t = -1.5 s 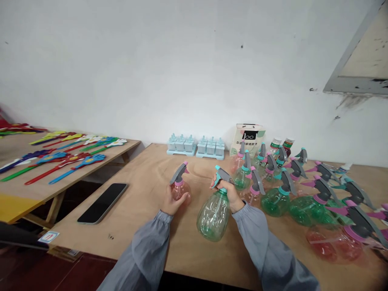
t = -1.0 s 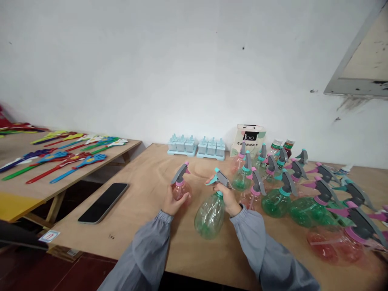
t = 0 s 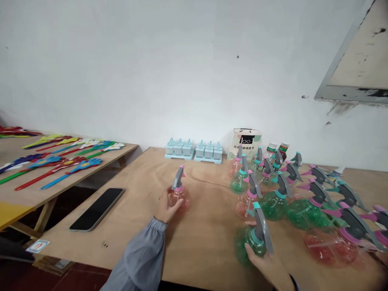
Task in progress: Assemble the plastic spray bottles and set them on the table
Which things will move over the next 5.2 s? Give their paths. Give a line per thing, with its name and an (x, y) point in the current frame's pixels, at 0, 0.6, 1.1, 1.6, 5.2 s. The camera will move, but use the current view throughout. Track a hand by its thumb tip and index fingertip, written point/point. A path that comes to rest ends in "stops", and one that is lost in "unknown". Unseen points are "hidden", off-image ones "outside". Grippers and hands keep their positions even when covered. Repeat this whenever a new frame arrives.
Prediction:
pink spray bottle: (178, 192) (184, 196) (192, 203) (193, 204) (162, 155)
green spray bottle: (253, 238) (261, 244) (261, 241) (261, 242) (251, 246)
left hand: (181, 198)/(174, 187) (190, 183)/(189, 172) (188, 184)/(190, 179) (189, 184)/(188, 182) (167, 156)/(159, 152)
right hand: (246, 241)/(247, 226) (255, 251)/(260, 230) (256, 250)/(262, 232) (255, 250)/(259, 235) (247, 263)/(254, 233)

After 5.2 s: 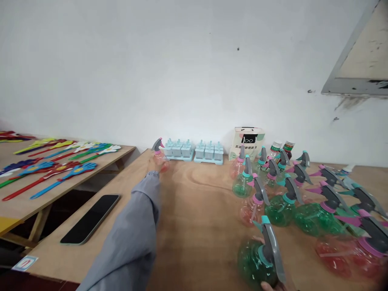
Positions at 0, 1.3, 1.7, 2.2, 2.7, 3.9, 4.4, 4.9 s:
green spray bottle: (259, 259) (203, 223) (202, 227) (202, 229) (200, 225) (149, 192) (146, 178) (148, 171)
left hand: (165, 158)/(156, 155) (201, 195)/(203, 189) (198, 202)/(203, 194) (194, 200)/(197, 196) (190, 198)/(194, 190) (154, 171)/(151, 167) (150, 169)/(147, 167) (153, 165)/(139, 162)
right hand: (255, 279)/(261, 244) (267, 211)/(281, 201) (249, 209)/(259, 196) (247, 212)/(254, 198) unknown

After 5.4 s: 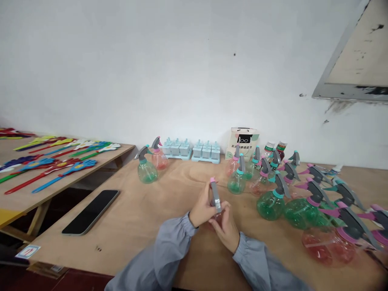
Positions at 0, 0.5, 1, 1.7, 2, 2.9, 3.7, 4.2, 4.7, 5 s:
pink spray bottle: (214, 209) (202, 211) (205, 214) (204, 214) (202, 213) (197, 209) (127, 189) (129, 182) stops
green spray bottle: (237, 179) (237, 178) (230, 198) (231, 200) (231, 200) (231, 200) (231, 200) (231, 199) (230, 201) (219, 205)
left hand: (226, 209)/(219, 182) (201, 182)/(203, 177) (201, 192)/(203, 183) (197, 192)/(200, 184) (195, 190)/(196, 185) (196, 186)/(197, 181) (134, 175)/(129, 172) (133, 171)/(130, 171) unknown
right hand: (210, 219)/(216, 202) (232, 170)/(245, 162) (229, 196)/(231, 186) (230, 198)/(232, 187) (230, 198)/(231, 188) (230, 198)/(232, 187) (230, 198)/(232, 186) (230, 198)/(232, 187) (230, 200)/(231, 188) (218, 208)/(219, 196)

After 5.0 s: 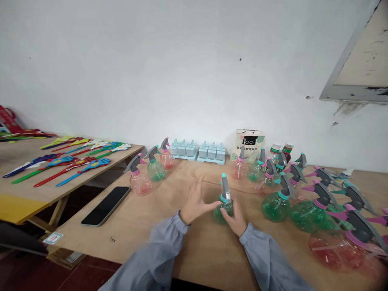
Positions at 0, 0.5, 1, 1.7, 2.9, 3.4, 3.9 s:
green spray bottle: (224, 205) (209, 206) (205, 202) (210, 205) (210, 207) (163, 206) (116, 209)
pink spray bottle: (240, 167) (239, 168) (237, 172) (237, 194) stops
left hand: (217, 201)/(206, 178) (210, 182)/(208, 177) (198, 180)/(200, 176) (205, 181)/(205, 178) (202, 183)/(204, 179) (170, 182)/(166, 177) (120, 185)/(113, 186)
right hand: (222, 207)/(223, 195) (232, 173)/(242, 167) (230, 176)/(242, 170) (230, 200)/(242, 188) stops

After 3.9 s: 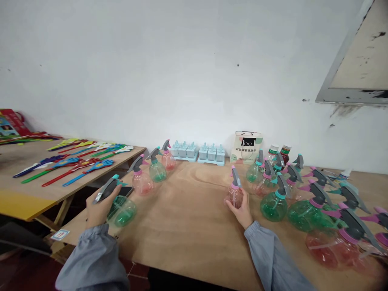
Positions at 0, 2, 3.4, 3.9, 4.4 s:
green spray bottle: (120, 206) (127, 195) stops
pink spray bottle: (235, 192) (211, 199) (215, 204) (216, 203) hidden
green spray bottle: (275, 203) (275, 203) (240, 196) stops
left hand: (124, 184)/(118, 185) (210, 177)/(207, 172) (207, 187)/(208, 181) (207, 187)/(207, 183) unknown
right hand: (228, 200)/(239, 188) (278, 190)/(288, 188) (236, 198)/(245, 187) stops

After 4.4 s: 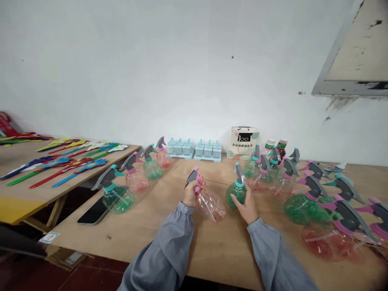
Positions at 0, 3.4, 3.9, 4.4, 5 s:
green spray bottle: (237, 192) (233, 195) (219, 204) (206, 208) (206, 212)
pink spray bottle: (261, 177) (261, 177) (261, 177) (263, 175) (250, 198)
right hand: (232, 195)/(242, 183) (228, 198)/(238, 186) (220, 209)/(221, 194) (258, 168)/(274, 166) (242, 196)/(255, 190)

